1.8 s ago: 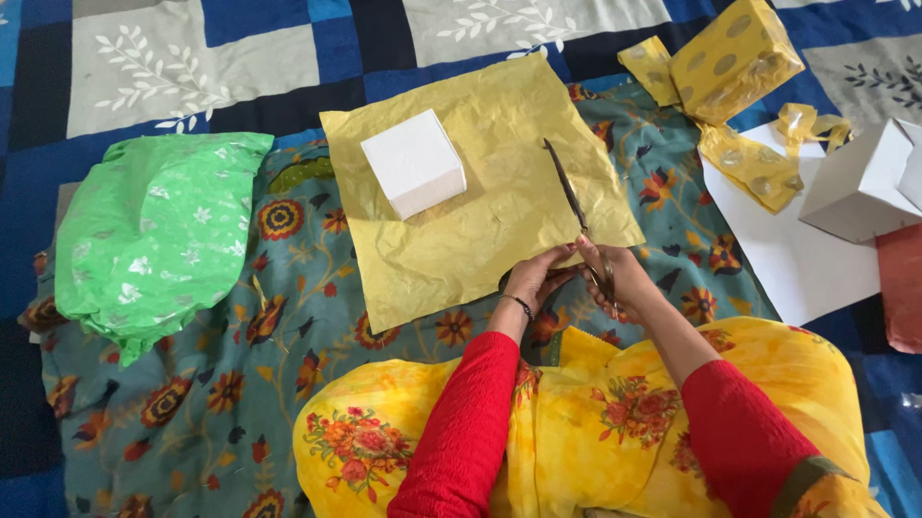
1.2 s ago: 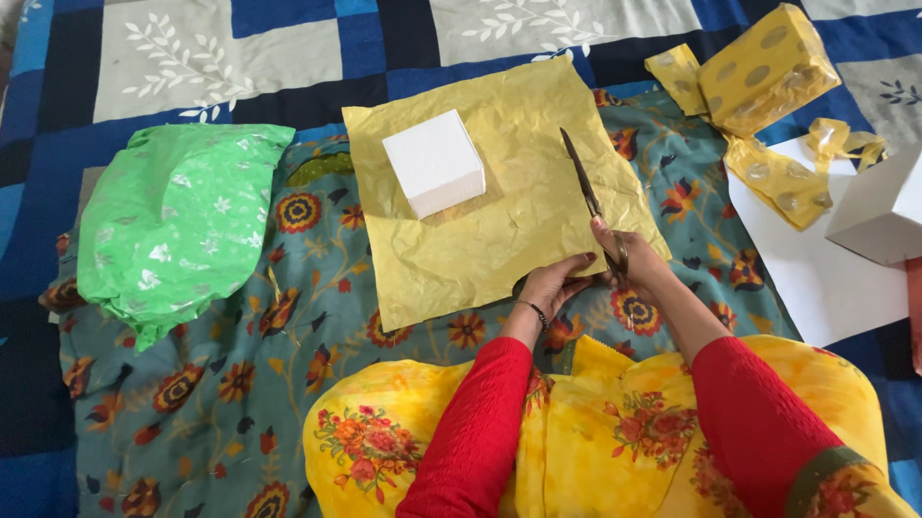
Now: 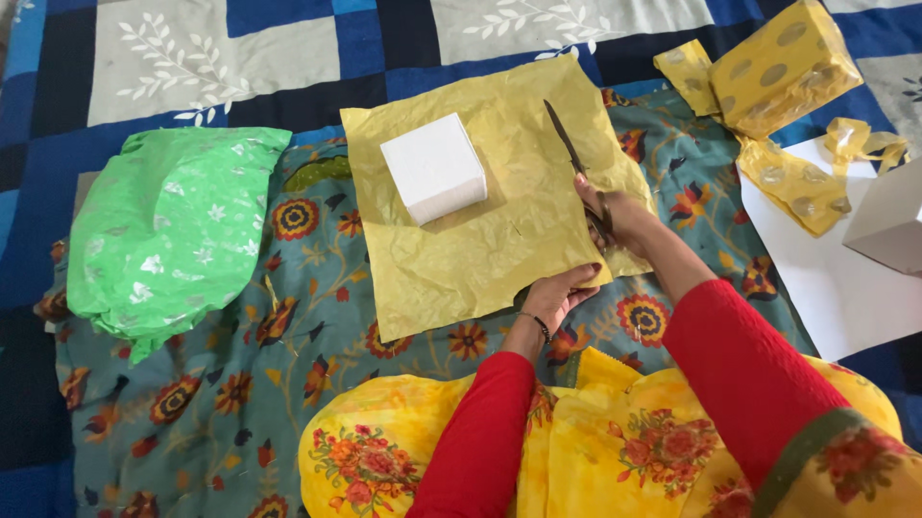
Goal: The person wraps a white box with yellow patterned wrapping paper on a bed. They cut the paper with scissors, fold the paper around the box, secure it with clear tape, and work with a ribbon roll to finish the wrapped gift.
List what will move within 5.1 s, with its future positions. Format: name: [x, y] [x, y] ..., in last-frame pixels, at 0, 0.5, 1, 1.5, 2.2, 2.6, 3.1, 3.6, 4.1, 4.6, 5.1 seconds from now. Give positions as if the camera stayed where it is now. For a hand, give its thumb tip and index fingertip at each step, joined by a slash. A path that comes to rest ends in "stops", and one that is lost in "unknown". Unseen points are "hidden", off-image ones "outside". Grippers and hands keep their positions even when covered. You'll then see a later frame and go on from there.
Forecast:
metal scissors: [582, 178] [572, 163] [561, 151] [554, 150] [543, 123] [539, 106] [701, 107] [758, 238] [758, 261] stops
small white box: [434, 168] [434, 168] [434, 168] [434, 168] [434, 168] [434, 168] [434, 168] [434, 168] [434, 168] [516, 229] [541, 223]
yellow wrapping paper sheet: [487, 199] [481, 198] [481, 196] [471, 206] [470, 204] [468, 199] [461, 210] [475, 191] [507, 230] [547, 256] [547, 256]
long yellow wrapping paper strip: hidden hidden hidden hidden hidden hidden [685, 115] [753, 190] stops
left hand: [587, 268]/[593, 267] [585, 264]/[592, 267] [588, 256]/[596, 266] [562, 217]/[529, 178] [562, 217]/[532, 182] [562, 215]/[532, 181] [559, 218]/[529, 186] [454, 203]/[454, 197] [425, 263]/[382, 236] [472, 231]/[422, 210] [504, 284]/[511, 288]
right hand: [578, 180]/[590, 227] [565, 166]/[577, 204] [552, 151]/[564, 187] [547, 149]/[561, 191] [537, 123]/[552, 163] [535, 117]/[549, 153] [674, 145]/[705, 157] [746, 281]/[759, 275] [618, 292]/[629, 239] [614, 283]/[628, 245] [624, 232]/[642, 196]

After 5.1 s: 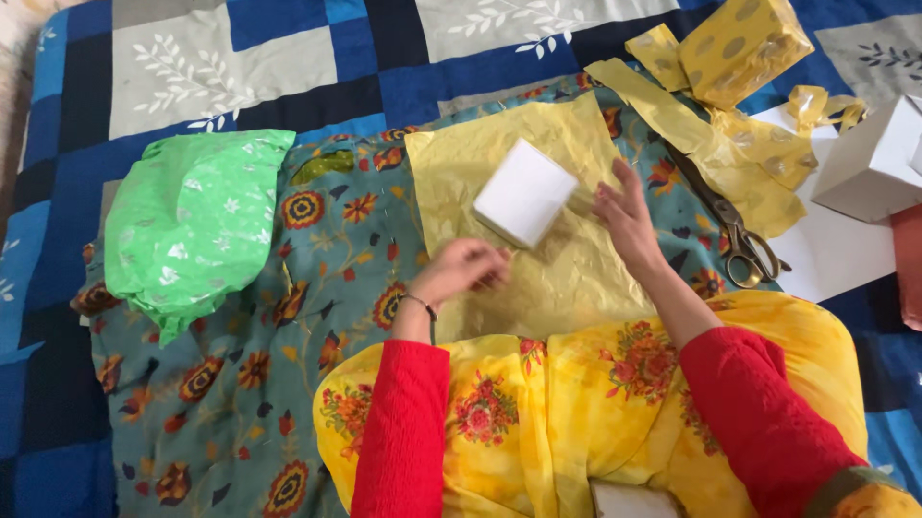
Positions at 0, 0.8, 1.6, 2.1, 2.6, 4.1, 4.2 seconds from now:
small white box: [523, 194] [529, 201] [531, 201] [533, 203] [545, 198] stops
yellow wrapping paper sheet: [526, 227] [526, 227] [526, 227] [526, 227] [525, 203] [519, 210] [518, 211]
left hand: [492, 252]/[500, 257] [512, 232]/[491, 214] [518, 234]/[495, 217] [539, 243]/[546, 219] [549, 235]/[562, 212] [556, 235]/[557, 195] [556, 236]/[556, 197]
right hand: [600, 198]/[614, 165] [562, 236]/[566, 200] [560, 231]/[570, 199] [605, 219]/[649, 187] [614, 183]/[597, 182] [576, 176]/[579, 149] [571, 180]/[578, 146]

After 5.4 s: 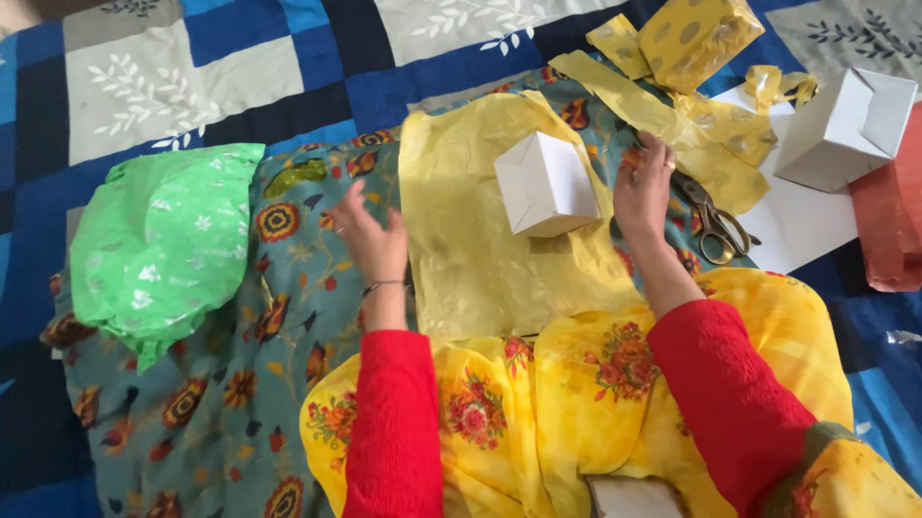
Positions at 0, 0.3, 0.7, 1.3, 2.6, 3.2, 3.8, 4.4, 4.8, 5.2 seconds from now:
small white box: [546, 184] [514, 199] [508, 202] [495, 202] [501, 205] [499, 210] [509, 204] [518, 202] [508, 204] [502, 205]
left hand: [396, 213]/[368, 184] [518, 213]/[459, 195] [476, 191]/[469, 180] [449, 189]/[432, 182] [518, 214]/[451, 180] [520, 258]/[499, 186] [519, 250]/[502, 191] [521, 250]/[519, 186] [537, 245]/[512, 175] [531, 251]/[513, 182]
right hand: [622, 169]/[633, 132] [552, 230]/[544, 215] [543, 225]/[553, 201] [540, 184]/[551, 174] [578, 197]/[577, 176] [559, 199]/[547, 169] [609, 175]/[591, 174] [561, 181]/[552, 155] [535, 187]/[515, 169] [563, 273]/[569, 252]

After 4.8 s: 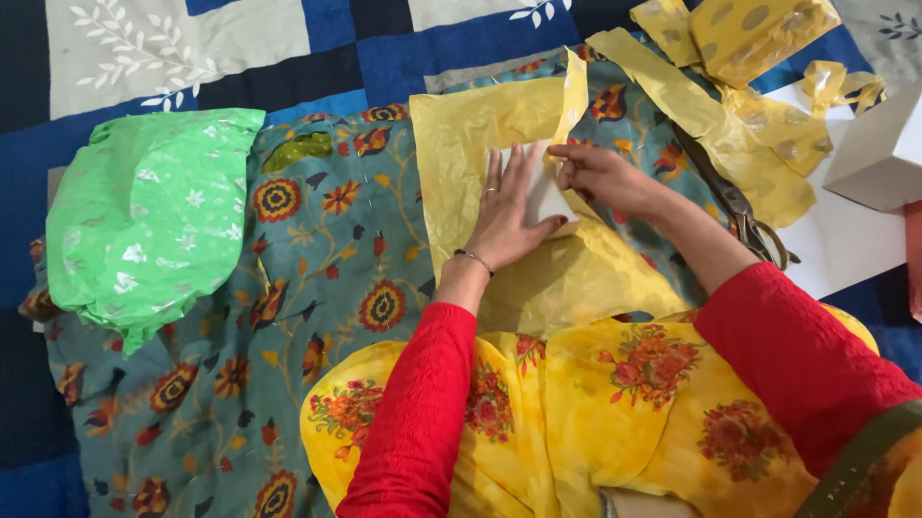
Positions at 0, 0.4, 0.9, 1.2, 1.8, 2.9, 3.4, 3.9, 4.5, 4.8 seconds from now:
long yellow wrapping paper strip: [717, 124] [717, 124] [717, 124] [717, 124] [717, 124] [717, 124] [730, 109] [710, 189] [587, 312] [631, 282]
left hand: [564, 232]/[544, 156] [556, 238]/[544, 163] [558, 237]/[546, 167] [555, 235]/[544, 170] [497, 214]/[479, 199] [632, 191]/[633, 167] [688, 186]/[661, 164] [643, 153]/[654, 151] [533, 222]/[517, 167] [532, 211]/[496, 188]
right hand: [567, 171]/[546, 150] [590, 264]/[598, 242] [550, 116]/[576, 75] [607, 98]/[593, 84] [549, 195]/[553, 155] [723, 169]/[721, 160] [722, 164]/[776, 108] [694, 227]/[716, 179] [579, 349]/[578, 331] [611, 312]/[597, 285]

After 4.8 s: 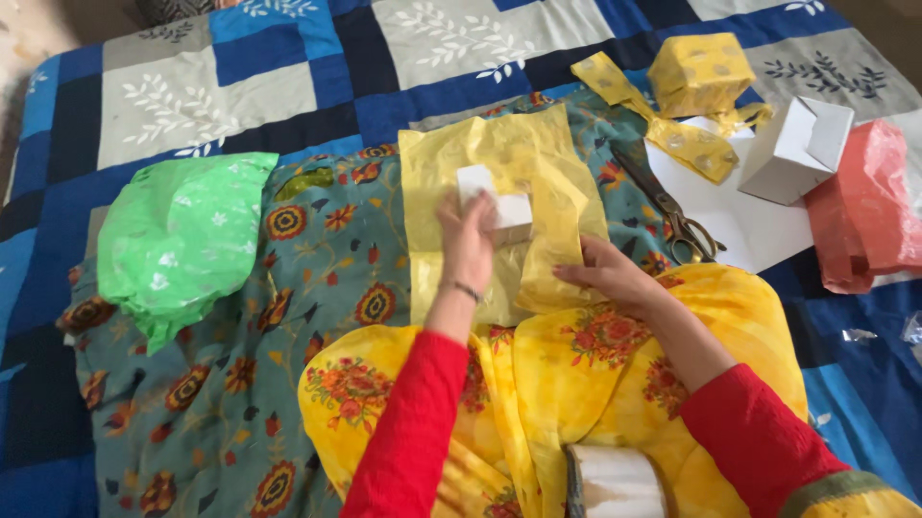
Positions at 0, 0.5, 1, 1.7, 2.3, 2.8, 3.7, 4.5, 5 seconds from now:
metal scissors: [668, 209] [644, 202] [689, 202] [773, 327] [756, 315] [746, 313] [759, 297] [721, 263] [721, 263]
long yellow wrapping paper strip: [555, 230] [542, 233] [569, 258] [594, 244] [604, 284] [602, 288] [649, 239] [764, 141] [611, 130]
short yellow wrapping paper piece: hidden hidden hidden hidden hidden hidden hidden [699, 243] [773, 254]
left hand: [486, 198]/[458, 185] [538, 250]/[538, 220] [568, 260]/[577, 249] [568, 240]/[575, 205] [596, 288]/[605, 247] [593, 292]/[605, 248] [627, 262]/[636, 201] [741, 117]/[735, 91] [561, 126]/[578, 107]
right hand: [550, 271]/[540, 254] [669, 247]/[677, 240] [717, 225]/[704, 222] [866, 391]/[803, 352] [838, 357]/[774, 338] [793, 354]/[776, 342] [807, 331]/[794, 316] [754, 212]/[751, 198] [596, 175]/[624, 127]

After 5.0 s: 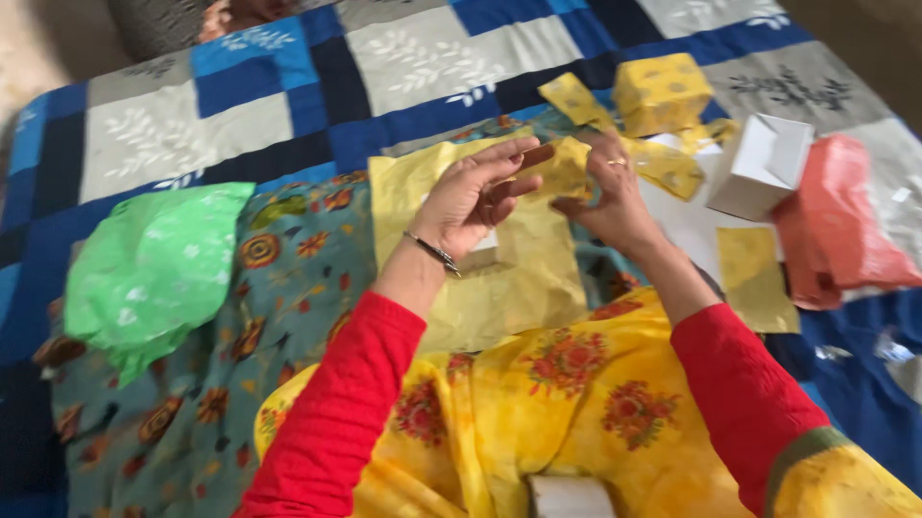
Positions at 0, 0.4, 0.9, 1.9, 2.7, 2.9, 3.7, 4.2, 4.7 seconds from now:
yellow wrapping paper sheet: [478, 252] [478, 252] [478, 252] [445, 241] [446, 243] [444, 240] [445, 240] [437, 240] [448, 244]
long yellow wrapping paper strip: [555, 170] [458, 231] [458, 219] [452, 202] stops
left hand: [511, 164]/[528, 145] [438, 163]/[429, 166] [443, 162]/[431, 154] [483, 239]/[475, 199] [481, 233]/[456, 193] [477, 234]/[466, 218] stops
right hand: [558, 205]/[580, 159] [472, 252]/[476, 259] [481, 248]/[479, 258] [485, 209]/[483, 188] [488, 209]/[477, 191] [507, 191]/[494, 177] [506, 99]/[509, 114] [509, 340]/[494, 320] [495, 160]/[490, 120]

